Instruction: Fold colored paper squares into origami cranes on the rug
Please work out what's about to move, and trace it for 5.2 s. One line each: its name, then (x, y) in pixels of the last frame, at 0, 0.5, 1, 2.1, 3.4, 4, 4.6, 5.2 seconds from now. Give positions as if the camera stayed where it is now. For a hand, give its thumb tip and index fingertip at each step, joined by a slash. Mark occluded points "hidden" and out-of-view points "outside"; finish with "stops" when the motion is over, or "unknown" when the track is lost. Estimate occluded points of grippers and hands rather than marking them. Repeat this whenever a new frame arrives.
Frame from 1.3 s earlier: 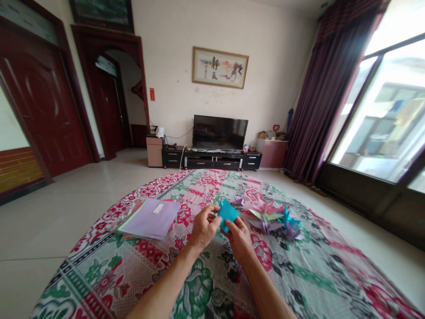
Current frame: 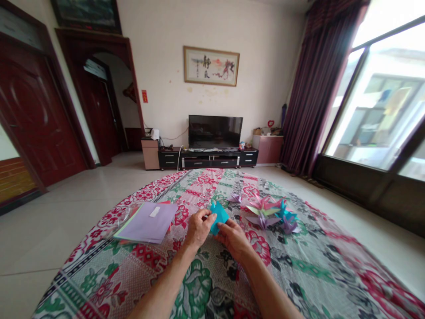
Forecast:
teal folded origami paper: (218, 217) (220, 215) (218, 217) (219, 213) (210, 213) (209, 217) (209, 218) (214, 215)
left hand: (215, 214)/(214, 216) (214, 214)/(214, 204) (213, 210)/(213, 212) (215, 214)/(214, 215) (208, 219)/(209, 213) (207, 218)/(208, 212) (209, 216)/(210, 211) (214, 222)/(216, 216)
right hand: (217, 223)/(217, 218) (218, 221)/(218, 215) (219, 220)/(218, 215) (222, 218)/(225, 213) (220, 223)/(219, 222) (218, 226)/(215, 223) (216, 227)/(212, 222) (219, 220)/(217, 220)

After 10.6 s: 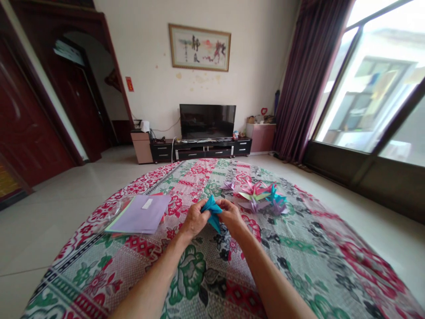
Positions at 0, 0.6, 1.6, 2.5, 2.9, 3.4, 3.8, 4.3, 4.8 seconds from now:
teal folded origami paper: (212, 211) (212, 211) (204, 207) (207, 211) (208, 214) (205, 208) (201, 205) (201, 207) (205, 210)
left hand: (211, 212)/(214, 211) (211, 213)/(214, 209) (207, 205)/(208, 200) (208, 209)/(210, 209) (211, 210)/(211, 213) (207, 203)/(208, 204) (204, 200)/(205, 199) (204, 201)/(205, 200) (206, 203)/(207, 203)
right hand: (214, 210)/(216, 205) (214, 207)/(217, 206) (216, 204)/(217, 206) (213, 205)/(212, 207) (214, 204)/(213, 208) (218, 199)/(216, 204) (207, 205)/(206, 213) (208, 205)/(205, 213) (212, 202)/(210, 207)

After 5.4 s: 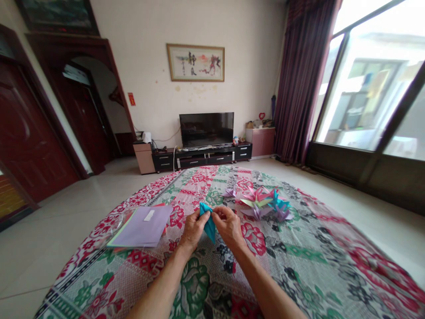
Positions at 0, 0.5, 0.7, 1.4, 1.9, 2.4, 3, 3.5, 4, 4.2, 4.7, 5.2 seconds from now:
teal folded origami paper: (208, 221) (209, 222) (209, 222) (201, 215) (204, 217) (207, 213) (211, 218) (211, 223) (212, 225) stops
left hand: (210, 213)/(209, 219) (211, 215)/(212, 220) (212, 215)/(212, 220) (201, 207)/(205, 207) (205, 209)/(208, 208) (202, 206)/(211, 210) (211, 215)/(215, 217) (213, 219)/(215, 226) (212, 218)/(213, 223) (208, 214)/(212, 216) (207, 213)/(211, 221) (210, 215)/(214, 218)

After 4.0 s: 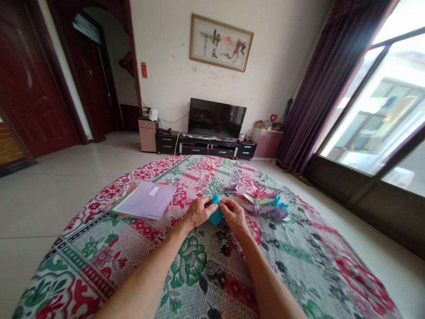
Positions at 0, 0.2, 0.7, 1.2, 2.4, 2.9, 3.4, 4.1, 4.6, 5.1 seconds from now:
left hand: (217, 205)/(216, 210) (213, 201)/(215, 203) (213, 199)/(215, 208) (216, 202)/(218, 205) (217, 198)/(216, 203) stops
right hand: (219, 204)/(220, 204) (218, 205)/(218, 203) (219, 205)/(219, 204) (220, 204)/(220, 207) (224, 211)/(220, 211) (222, 214)/(218, 217) (224, 216)/(219, 205) (222, 215)/(217, 208) (222, 215)/(218, 212) (223, 217)/(217, 221)

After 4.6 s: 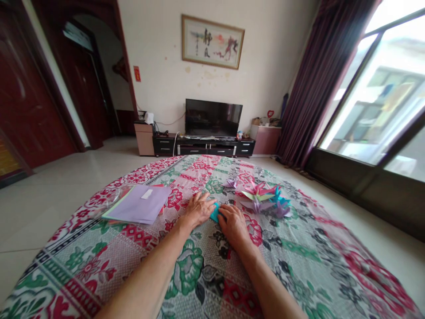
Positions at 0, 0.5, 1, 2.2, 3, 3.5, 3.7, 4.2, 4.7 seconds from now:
teal folded origami paper: (215, 213) (215, 211) (214, 212) (213, 208) (213, 211) (214, 210) (215, 210) (213, 206) (216, 198)
left hand: (214, 206)/(217, 202) (218, 205)/(216, 201) (216, 200)/(215, 199) (217, 205)/(217, 198) (216, 199)/(215, 191) (216, 204)/(214, 193) (216, 205)/(213, 194) (211, 197)/(211, 201) (211, 186)/(214, 186)
right hand: (220, 215)/(216, 211) (221, 217)/(215, 221) (221, 217)/(216, 223) (221, 220)/(210, 214) (221, 220)/(211, 214) (220, 230)/(212, 225) (222, 231)/(213, 227) (217, 210)/(218, 206) (224, 201)/(221, 198)

